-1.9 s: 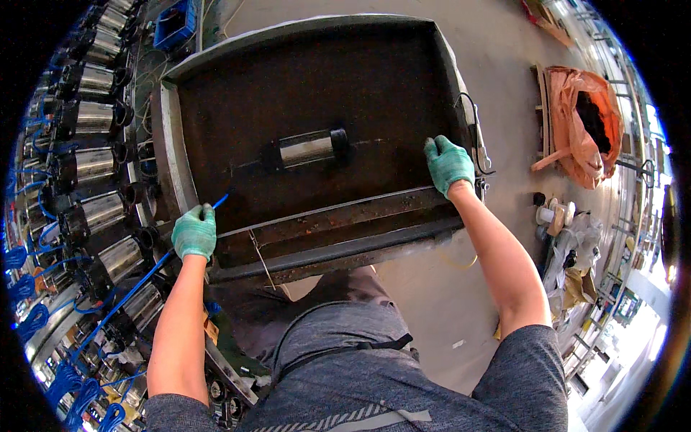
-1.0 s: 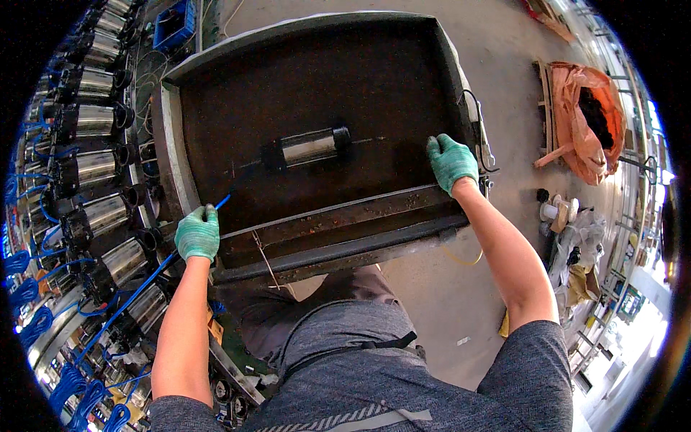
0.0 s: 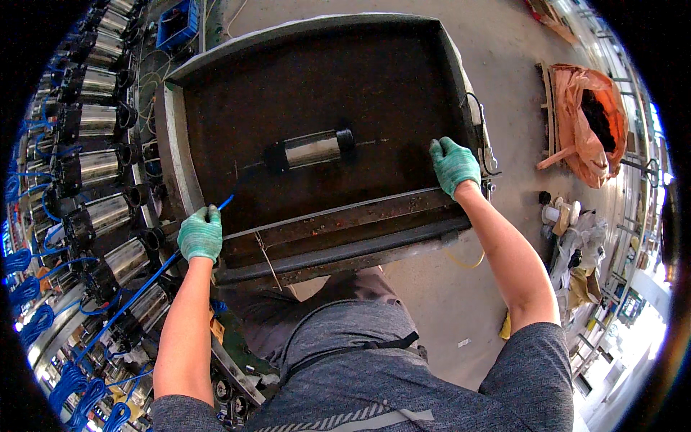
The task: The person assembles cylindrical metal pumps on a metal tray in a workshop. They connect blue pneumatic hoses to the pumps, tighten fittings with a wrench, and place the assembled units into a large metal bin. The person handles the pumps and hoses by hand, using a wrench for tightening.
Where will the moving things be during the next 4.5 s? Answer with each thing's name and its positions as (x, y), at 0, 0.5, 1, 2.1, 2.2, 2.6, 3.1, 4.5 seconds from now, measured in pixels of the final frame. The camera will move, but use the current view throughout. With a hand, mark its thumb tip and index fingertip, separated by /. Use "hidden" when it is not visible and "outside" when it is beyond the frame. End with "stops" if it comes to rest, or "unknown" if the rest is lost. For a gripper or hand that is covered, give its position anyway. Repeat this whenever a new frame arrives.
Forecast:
steel cylindrical pump with blue cable: (312, 149) (312, 150) (312, 149) (312, 149) (312, 149) (312, 150) (312, 150) (339, 153)
left hand: (212, 205)/(208, 212) (213, 205)/(210, 213) (213, 205)/(209, 212) (213, 206)/(209, 212) (213, 206)/(209, 212) (213, 205)/(209, 212) (213, 205)/(209, 213) (324, 146)/(317, 150)

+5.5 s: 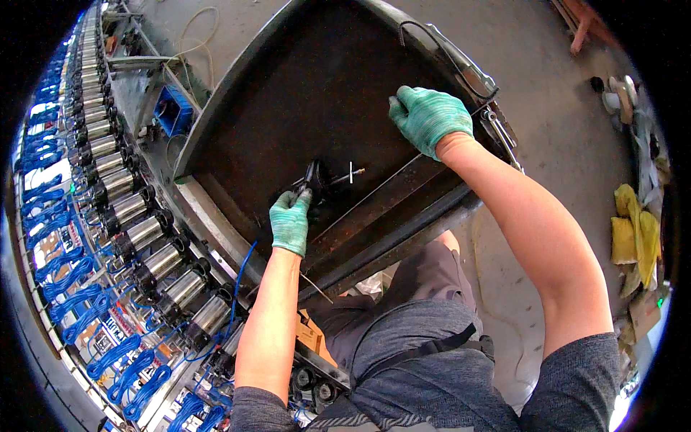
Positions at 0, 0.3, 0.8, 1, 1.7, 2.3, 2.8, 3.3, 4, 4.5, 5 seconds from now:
steel cylindrical pump with blue cable: (316, 181) (297, 193) (265, 284) (295, 296) (346, 250) (346, 259) (348, 250) (351, 241) (353, 250) (357, 239) (346, 258)
T-handle air fitting: (350, 174) (325, 184) (340, 237) (377, 234) (416, 210) (421, 211) (420, 198) (420, 195) (426, 201) stops
metal T-handle wrench: hidden hidden hidden (255, 322) (295, 289) (302, 281) (299, 280) (303, 271) (301, 280) (296, 289) (295, 289)
left hand: (307, 191)/(303, 204) (276, 216)/(272, 233) (291, 296)/(279, 318) (342, 300)/(325, 312) (293, 307)/(270, 294) (286, 294)/(284, 289) (291, 293)/(282, 284) (283, 274)/(295, 277) (299, 295)/(287, 280) (280, 298)/(280, 286) (281, 299)/(285, 293)
right hand: (396, 100)/(408, 104) (395, 100)/(408, 102) (362, 238)/(347, 227) (388, 238)/(377, 229) (409, 223)/(401, 205) (414, 224)/(426, 224) (428, 207)/(431, 198) (431, 204)/(426, 196) (418, 192)/(431, 213) (425, 211)/(413, 200) (421, 212)/(412, 201)

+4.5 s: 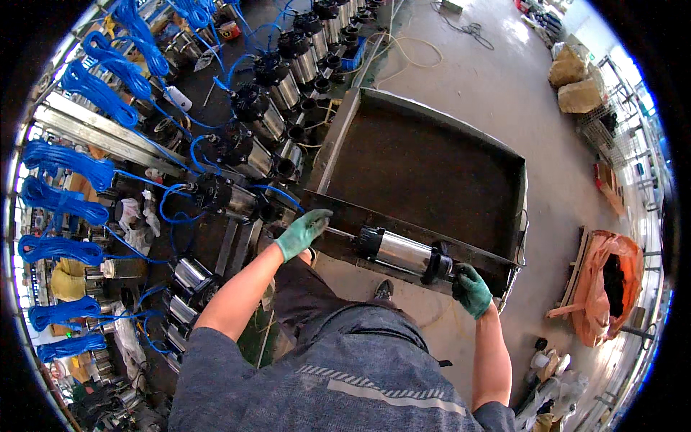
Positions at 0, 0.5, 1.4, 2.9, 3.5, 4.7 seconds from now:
steel cylindrical pump with blue cable: (404, 254) (403, 253) (403, 254) (406, 253) (460, 271) (471, 270)
T-handle air fitting: (457, 276) (456, 277) (457, 274) (435, 273) (495, 282) hidden
metal T-handle wrench: (337, 232) (333, 232) (313, 204) (345, 210) stops
left hand: (330, 222)/(330, 217) (319, 223)/(322, 225) (293, 191)/(288, 186) (348, 243)/(350, 247) (298, 234)/(308, 263) (325, 244)/(340, 258)
right hand: (461, 276)/(456, 267) (459, 274)/(456, 266) (460, 270)/(453, 264) (439, 278)/(436, 264) (497, 292)/(499, 288) (470, 270)/(473, 264)

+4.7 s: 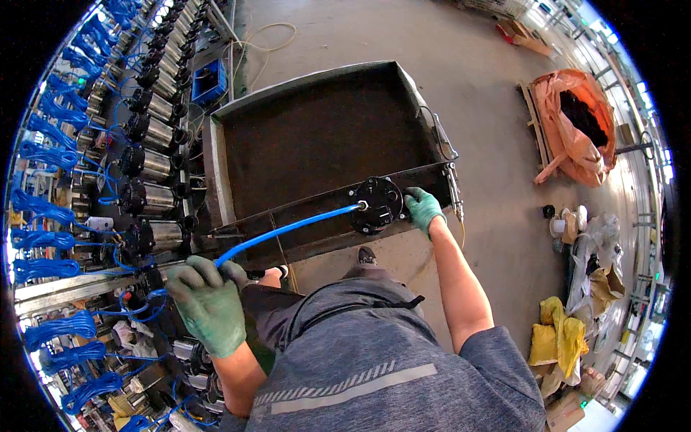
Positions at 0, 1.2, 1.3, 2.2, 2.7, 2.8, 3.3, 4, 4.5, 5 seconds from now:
steel cylindrical pump with blue cable: (377, 205) (375, 205) (375, 205) (264, 248) (178, 321) stops
steel cylindrical pump with blue cable: (146, 294) (146, 294) (146, 294) (146, 294) (146, 294) (146, 294) (146, 294) (156, 293) (278, 258) (306, 232)
left hand: (166, 288)/(194, 287) (162, 264)/(193, 259) (165, 266)/(195, 261) (127, 320)/(143, 312) (106, 348)/(112, 342) (116, 339)/(122, 337) (150, 329)/(157, 332) (141, 290)/(157, 284) (210, 272)/(229, 273) (254, 243)/(266, 255)
right hand: (405, 197)/(407, 190) (402, 199)/(404, 191) (403, 200)/(404, 191) (346, 200)/(330, 200) (197, 303)/(203, 301) (190, 312)/(196, 311) (181, 309)/(182, 297) (272, 255)/(274, 257) (342, 235)/(331, 222) (330, 221)/(338, 203)

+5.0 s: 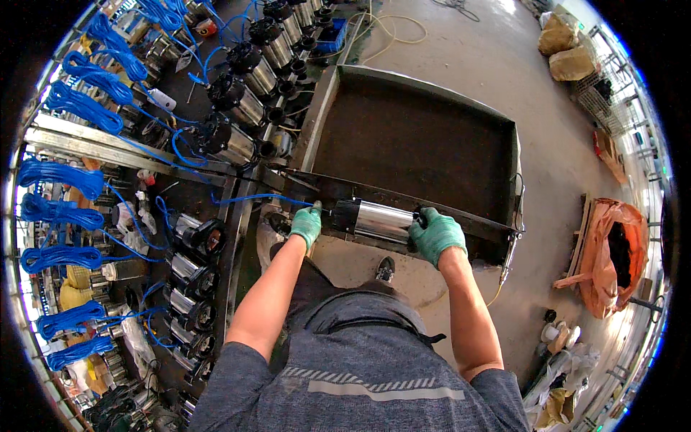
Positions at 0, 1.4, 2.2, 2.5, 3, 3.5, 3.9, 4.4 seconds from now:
T-handle air fitting: hidden (463, 247) (425, 238) (426, 238) (430, 241) (427, 237) (434, 240) (436, 238)
left hand: (318, 202)/(320, 219) (351, 223)/(331, 206) (350, 222)/(330, 204) (352, 222)/(330, 205) (354, 222)/(331, 207) (355, 223)/(334, 208) (350, 221)/(329, 204) (360, 223)/(336, 207)
right hand: (414, 226)/(425, 214) (471, 256)/(468, 249) (435, 233)/(436, 235) (438, 231)/(433, 233) (444, 229)/(433, 234) (434, 231)/(433, 233) (445, 236)/(434, 240) (443, 247)/(441, 234)

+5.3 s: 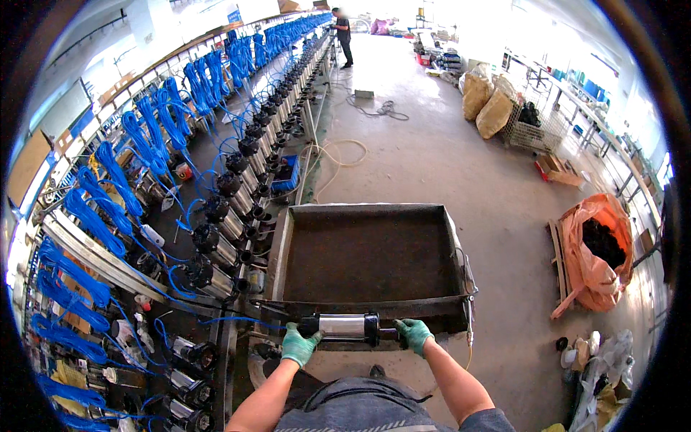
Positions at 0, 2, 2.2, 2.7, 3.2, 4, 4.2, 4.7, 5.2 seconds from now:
metal T-handle wrench: (272, 309) (272, 309) (272, 309) (272, 309) (272, 309) (272, 309) (271, 309) (277, 312) (281, 324)
air nozzle with yellow hose: (470, 336) (415, 362) (414, 364) (413, 365) (478, 319) (465, 302) (462, 333) stops
left hand: (322, 333)/(302, 326) (315, 335)/(297, 325) (315, 335)/(296, 326) (316, 335)/(297, 324) (312, 335)/(295, 326) (307, 329)/(294, 323) (263, 308)/(259, 309) (268, 307)/(267, 307) (268, 324)/(273, 321)
right hand: (395, 322)/(392, 329) (413, 323)/(406, 327) (413, 324)/(406, 328) (411, 322)/(405, 326) (479, 321)/(479, 317) (451, 295)/(457, 291) (386, 309)/(390, 304) (363, 310)/(366, 310) (363, 310)/(367, 310)

